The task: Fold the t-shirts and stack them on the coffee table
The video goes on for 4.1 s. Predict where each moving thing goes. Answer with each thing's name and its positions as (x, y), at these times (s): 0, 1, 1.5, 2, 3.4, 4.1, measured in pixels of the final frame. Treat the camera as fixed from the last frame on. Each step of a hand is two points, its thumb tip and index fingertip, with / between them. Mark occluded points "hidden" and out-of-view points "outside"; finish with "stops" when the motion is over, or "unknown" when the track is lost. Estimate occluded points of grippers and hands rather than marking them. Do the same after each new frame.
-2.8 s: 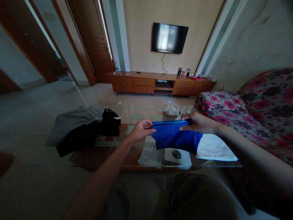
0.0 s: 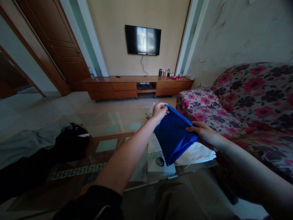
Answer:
blue t-shirt: (175, 134) (190, 148) (190, 148) (188, 148) (186, 145) (186, 147)
left hand: (167, 107)/(168, 105) (179, 129)/(181, 124) (177, 155)/(173, 152) (177, 159)/(174, 152) (172, 142)/(169, 130) (180, 169)/(182, 156)
right hand: (186, 129)/(186, 127) (204, 147)/(205, 146) unknown

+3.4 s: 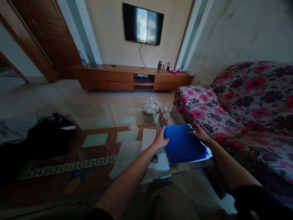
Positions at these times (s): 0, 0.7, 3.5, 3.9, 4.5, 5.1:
grey t-shirt: (19, 127) (19, 127) (130, 152) (120, 201) (107, 164) (108, 167)
left hand: (169, 139)/(166, 127) (176, 169)/(178, 155) (90, 176)/(99, 148) (93, 193)/(107, 166) (78, 156)/(82, 149) (91, 159)/(96, 152)
right hand: (190, 132)/(193, 124) (198, 146)/(201, 142) unknown

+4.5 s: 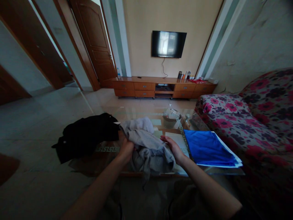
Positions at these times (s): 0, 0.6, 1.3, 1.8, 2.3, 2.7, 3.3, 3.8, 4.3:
grey t-shirt: (147, 150) (149, 152) (150, 152) (151, 153) (151, 152) (150, 153) (152, 154) (150, 162) (151, 198)
left hand: (139, 137)/(138, 134) (146, 141)/(146, 138) (140, 138)/(141, 135) (138, 134)/(139, 135) (137, 132)/(133, 126) (137, 134)/(136, 128) (134, 134)/(135, 132) (124, 135)/(123, 134) (64, 113)/(78, 118)
right hand: (166, 137)/(162, 138) (159, 148)/(158, 138) (166, 140)/(163, 142) (168, 146)/(166, 137) (169, 139)/(171, 137) (167, 140)/(169, 138) (172, 138)/(172, 139) (185, 136)/(185, 137) (259, 201)/(233, 171)

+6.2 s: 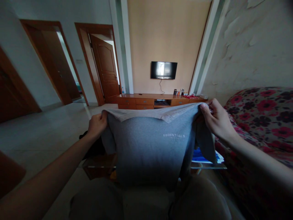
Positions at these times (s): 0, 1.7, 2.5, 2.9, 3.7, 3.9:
grey t-shirt: (153, 145) (150, 151) (150, 146) (148, 147) (148, 151) (148, 151)

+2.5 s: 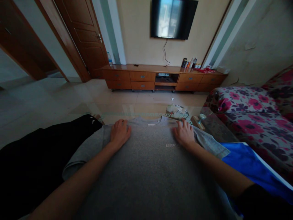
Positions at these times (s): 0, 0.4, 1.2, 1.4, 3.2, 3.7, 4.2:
grey t-shirt: (153, 168) (150, 176) (149, 191) (151, 190) (154, 178) stops
left hand: (130, 127)/(127, 122) (130, 167)/(130, 150) (73, 208)/(79, 179) (58, 206)/(69, 182) (84, 189)/(85, 187) (72, 209)/(69, 209) (92, 177)/(92, 177)
right hand: (176, 128)/(178, 122) (172, 164)/(175, 148) (183, 196)/(190, 172) unknown

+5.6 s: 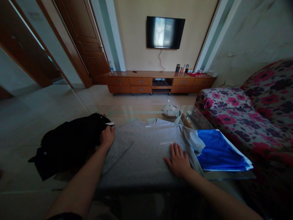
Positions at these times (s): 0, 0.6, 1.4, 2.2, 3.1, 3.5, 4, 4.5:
left hand: (114, 128)/(112, 130) (110, 143)/(106, 145) (111, 170)/(109, 168) (117, 165)/(114, 165) (127, 151)/(128, 149) (119, 154)/(119, 143) (120, 144)/(117, 136) (122, 137)/(117, 130)

